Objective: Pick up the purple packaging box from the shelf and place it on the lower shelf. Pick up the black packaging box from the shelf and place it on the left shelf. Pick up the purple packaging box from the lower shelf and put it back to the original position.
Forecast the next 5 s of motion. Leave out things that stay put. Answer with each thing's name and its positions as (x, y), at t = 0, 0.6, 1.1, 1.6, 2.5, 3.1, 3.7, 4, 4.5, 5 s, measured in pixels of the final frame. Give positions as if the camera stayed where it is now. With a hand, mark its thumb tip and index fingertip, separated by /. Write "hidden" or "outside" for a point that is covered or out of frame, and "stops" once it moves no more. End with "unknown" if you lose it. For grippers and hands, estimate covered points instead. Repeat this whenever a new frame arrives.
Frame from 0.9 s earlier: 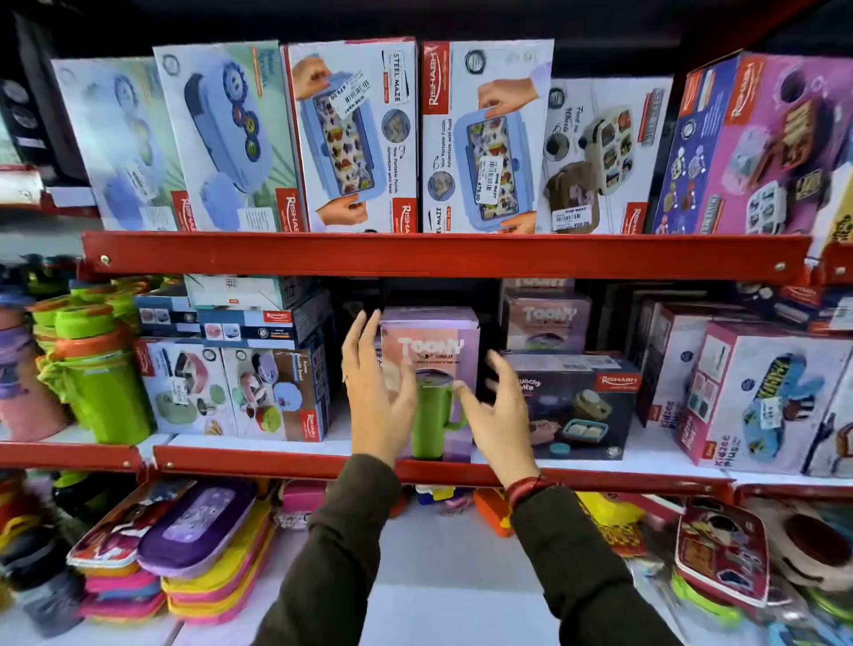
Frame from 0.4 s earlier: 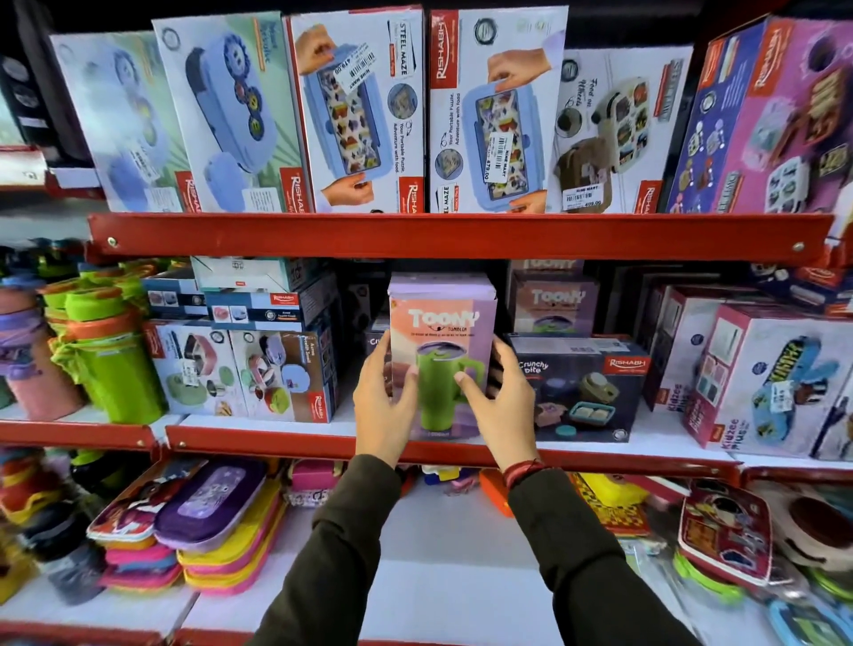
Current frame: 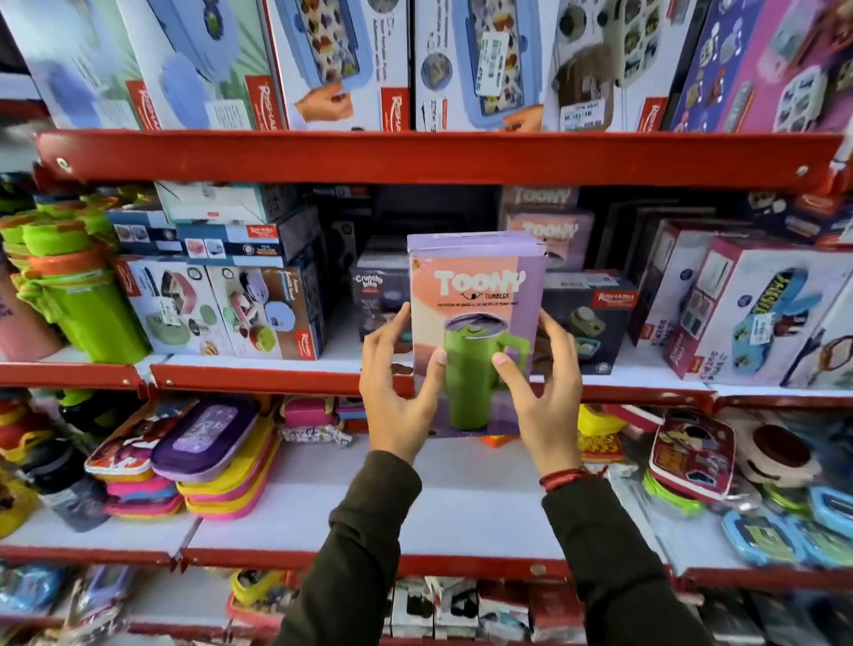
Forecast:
purple Toony tumbler box: (475, 336) (481, 477) (479, 484) (481, 489) (481, 489) (481, 489) (481, 489) (481, 489) (484, 487) (527, 422)
black Crunchy Bite box: (586, 324) (586, 324) (586, 324) (586, 324) (518, 318) (421, 322) (405, 326) stops
left hand: (435, 350)/(407, 308) (460, 505)/(439, 467) (469, 511)/(436, 478) (512, 345)/(475, 311) (447, 337)/(435, 306) (364, 353)/(347, 318) (348, 361)/(314, 328) (386, 431)/(370, 396) (452, 508)/(440, 464) (482, 449)/(462, 400)
right hand: (500, 352)/(533, 307) (502, 511)/(521, 472) (504, 516)/(522, 477) (595, 370)/(631, 340) (570, 339)/(594, 310) (466, 356)/(489, 330) (486, 357)/(494, 339) (539, 436)/(543, 422) (511, 517)/(518, 481) (555, 457)/(581, 425)

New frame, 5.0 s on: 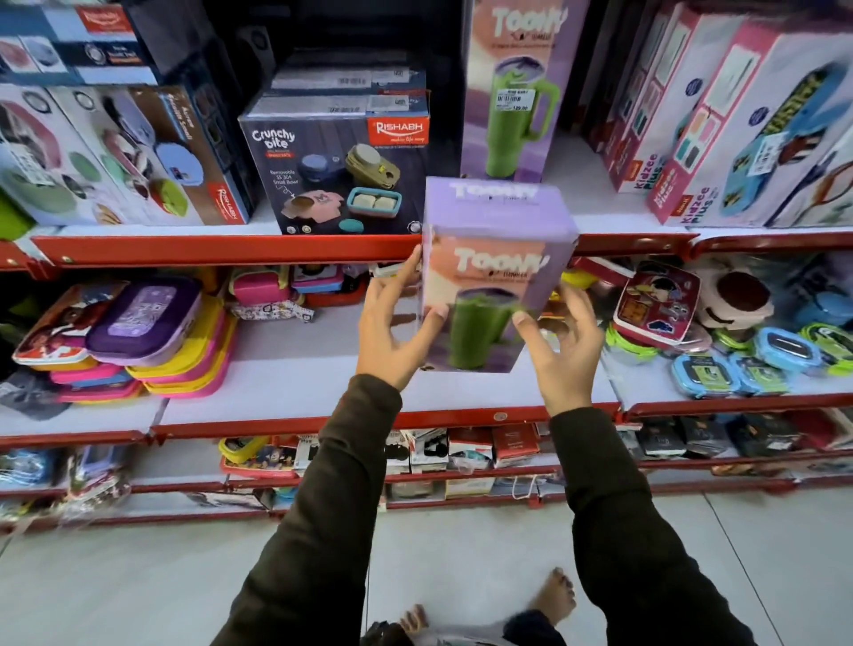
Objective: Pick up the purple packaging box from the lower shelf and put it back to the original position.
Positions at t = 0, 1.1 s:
purple Toony tumbler box: (490, 277) (567, 111)
left hand: (439, 307)/(416, 256) (509, 117)/(477, 53)
right hand: (519, 311)/(549, 275) (611, 138)/(658, 84)

